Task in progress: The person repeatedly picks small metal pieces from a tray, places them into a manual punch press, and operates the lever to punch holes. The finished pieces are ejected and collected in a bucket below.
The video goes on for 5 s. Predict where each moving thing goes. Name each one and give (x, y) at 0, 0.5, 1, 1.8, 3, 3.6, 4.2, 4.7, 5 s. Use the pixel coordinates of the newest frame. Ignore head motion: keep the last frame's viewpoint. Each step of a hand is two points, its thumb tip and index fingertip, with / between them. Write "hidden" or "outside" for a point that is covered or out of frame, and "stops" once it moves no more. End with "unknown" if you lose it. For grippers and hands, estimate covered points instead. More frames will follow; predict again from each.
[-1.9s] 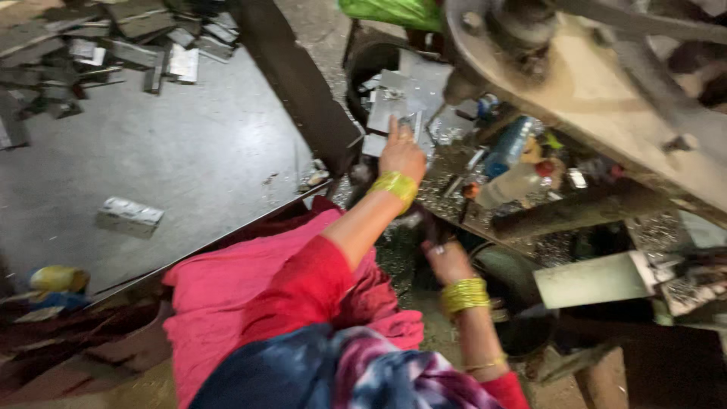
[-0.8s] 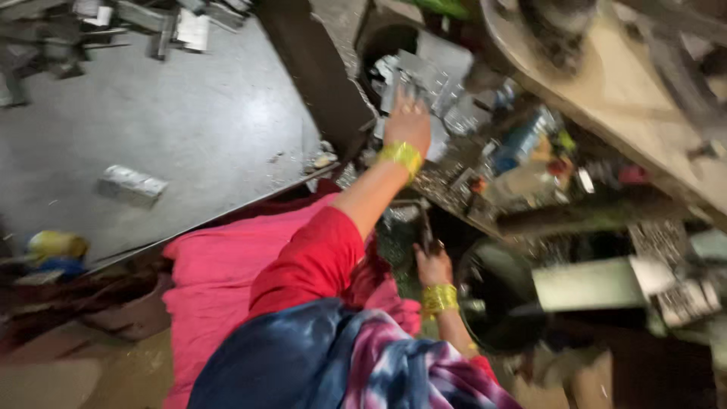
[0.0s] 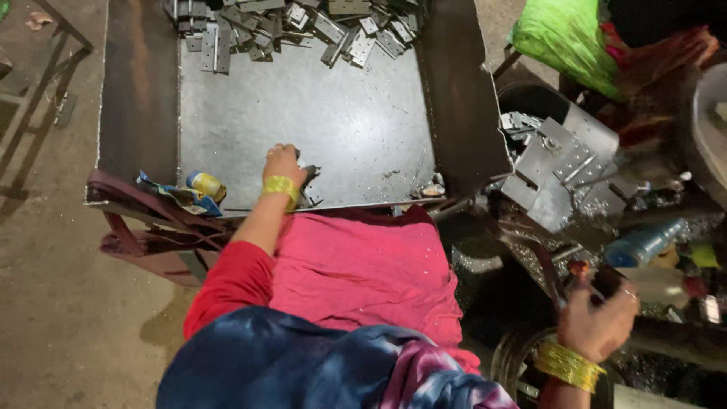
bent metal press lever: (550, 276) (511, 276) (558, 273) (524, 267) (488, 285) (487, 285) (500, 281) (486, 292) (479, 292)
steel hinge: (302, 176) (339, 184) (347, 189) (530, 207) (562, 162) (563, 166) (587, 147) (585, 140) (592, 130)
left hand: (306, 165)/(294, 148) (335, 188)/(341, 165) (342, 186)/(349, 176) (514, 234)/(515, 218) (532, 211)/(518, 197) (517, 211)/(510, 198) (529, 195)/(520, 188) (534, 185)/(534, 169) (534, 178)/(534, 161)
right hand: (582, 279)/(629, 282) (502, 295)/(526, 297) (413, 251)/(421, 235) (534, 268)/(539, 273) (477, 301)/(495, 294) (479, 301)/(490, 309) (481, 299)/(490, 307) (480, 303)/(493, 308) (469, 302)/(480, 313)

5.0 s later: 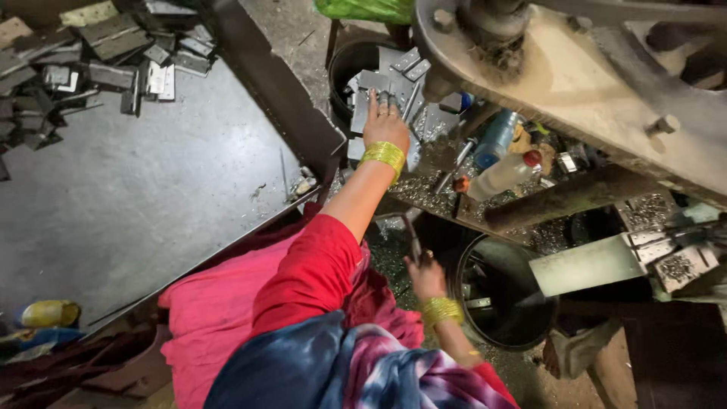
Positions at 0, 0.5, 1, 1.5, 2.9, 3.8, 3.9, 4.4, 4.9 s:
bent metal press lever: (413, 241) (417, 203) (426, 212) (420, 198) (415, 235) (416, 236) (420, 233) (426, 233) (429, 224)
steel hinge: hidden (392, 159) (399, 140) (402, 146) (400, 122) (401, 101) (402, 96) (402, 95) (410, 83)
left hand: (398, 124)/(391, 109) (381, 174)/(384, 160) (413, 151)/(402, 142) (393, 169)/(393, 164) (405, 148)/(393, 138) (400, 119)/(393, 114) (401, 117)/(394, 116) (402, 121)/(396, 116) (404, 103)/(400, 89)
right hand: (409, 255)/(424, 258) (428, 201)/(446, 194) (432, 200)/(446, 198) (421, 204)/(435, 200) (412, 251)/(425, 249) (411, 260)/(423, 258) (418, 255)/(430, 249) (422, 257)/(432, 247) (436, 243)/(452, 241)

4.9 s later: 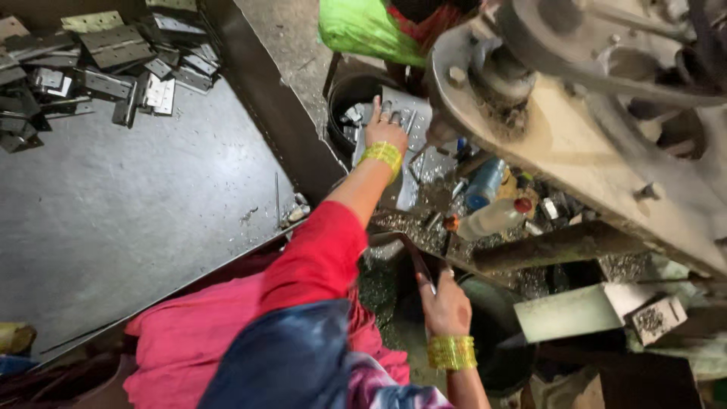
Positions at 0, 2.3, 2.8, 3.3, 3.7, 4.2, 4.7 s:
bent metal press lever: (416, 259) hidden hidden (429, 218) (412, 245) (410, 252) (406, 250)
bunch of steel hinges: hidden (45, 207) (158, 232) (163, 250) (180, 245) stops
left hand: (400, 138)/(397, 125) (90, 194)/(80, 179) (200, 179)/(169, 165) (194, 197)/(176, 193) (121, 235)/(82, 218) (121, 242)/(96, 228) (123, 228)/(104, 221)

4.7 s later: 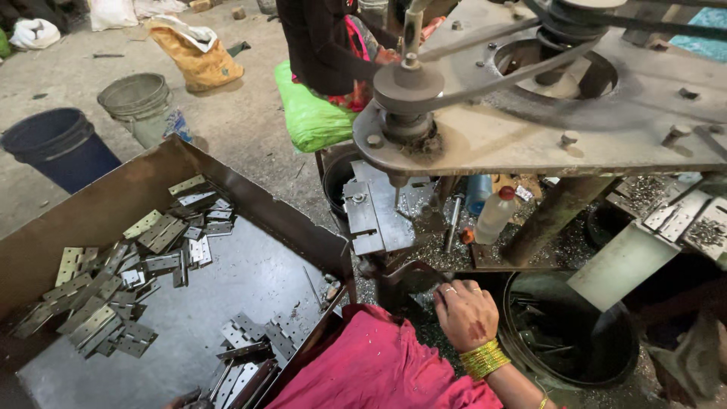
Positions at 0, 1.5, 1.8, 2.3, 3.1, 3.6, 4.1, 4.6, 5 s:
bent metal press lever: (438, 276) (419, 280) (406, 288) (444, 287) (448, 299) (452, 294) (451, 285) (452, 290) (448, 283)
steel hinge: hidden hidden (348, 312) (391, 246) (388, 216) (392, 208) (389, 201) (387, 192) (387, 190)
left hand: (210, 368)/(194, 370) (270, 309)/(264, 301) (340, 313)/(343, 299) (405, 263)/(401, 256) (398, 235)/(391, 228) (401, 228)/(393, 223) (398, 227)/(388, 220) (391, 215)/(382, 202) (389, 217)/(381, 201)
right hand: (435, 296)/(442, 292) (412, 301)/(419, 299) (411, 306)/(413, 291) (437, 304)/(450, 280) (451, 323)/(462, 305) (454, 312)/(467, 306) (452, 312)/(469, 308) (458, 317)/(471, 310) (449, 297)/(463, 287)

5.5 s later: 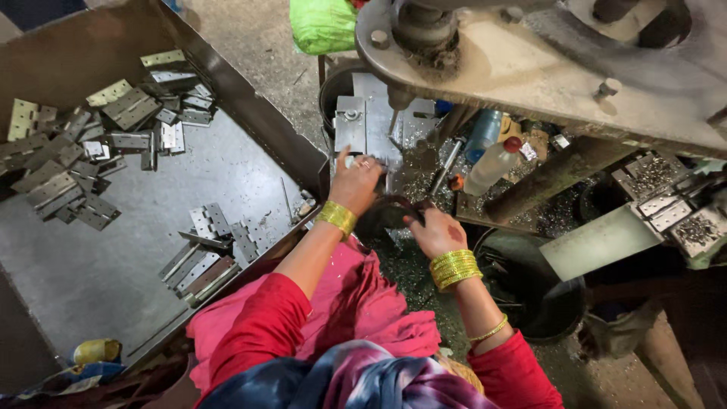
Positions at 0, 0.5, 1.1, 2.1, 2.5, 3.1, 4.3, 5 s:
bent metal press lever: (412, 211) (411, 213) (420, 245) (405, 243) (409, 249) (430, 230) hidden hidden
steel hinge: (377, 173) (383, 160) (383, 142) (363, 133) (364, 133) (388, 115) hidden hidden
steel hinge: hidden hidden hidden hidden hidden hidden (225, 210) (422, 190)
left hand: (376, 179)/(377, 167) (395, 181)/(384, 178) (390, 171)/(381, 168) (366, 165)/(360, 143) (370, 169)/(364, 143) (392, 140)/(385, 125) (229, 225)/(227, 217) (422, 204)/(414, 197)
right hand: (406, 219)/(419, 214) (406, 222)/(420, 215) (416, 261)/(431, 257) (399, 259)/(415, 253) (408, 263)/(424, 258) (428, 252)/(443, 248) unknown

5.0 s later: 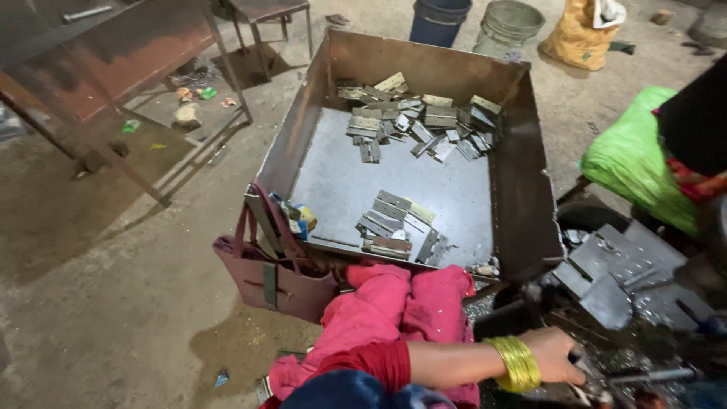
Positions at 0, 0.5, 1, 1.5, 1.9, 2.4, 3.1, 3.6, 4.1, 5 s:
bent metal press lever: hidden hidden (542, 399) (555, 390) (543, 405) (553, 404) outside (561, 366) (582, 362) (572, 372)
steel hinge: (585, 366) (585, 372) (559, 314) (609, 273) (614, 272) (633, 262) (619, 274) hidden hidden hidden
steel hinge: hidden hidden hidden hidden hidden hidden hidden (557, 309) (573, 338) (580, 309)
left hand: (573, 375)/(568, 361) (561, 372)/(575, 361) (556, 344)/(567, 325) (571, 317)/(567, 296) (577, 315)/(580, 294) (584, 301)/(585, 289) (584, 295)/(590, 278) (546, 318)/(551, 309) (565, 348)/(575, 335) (564, 328)/(556, 319)

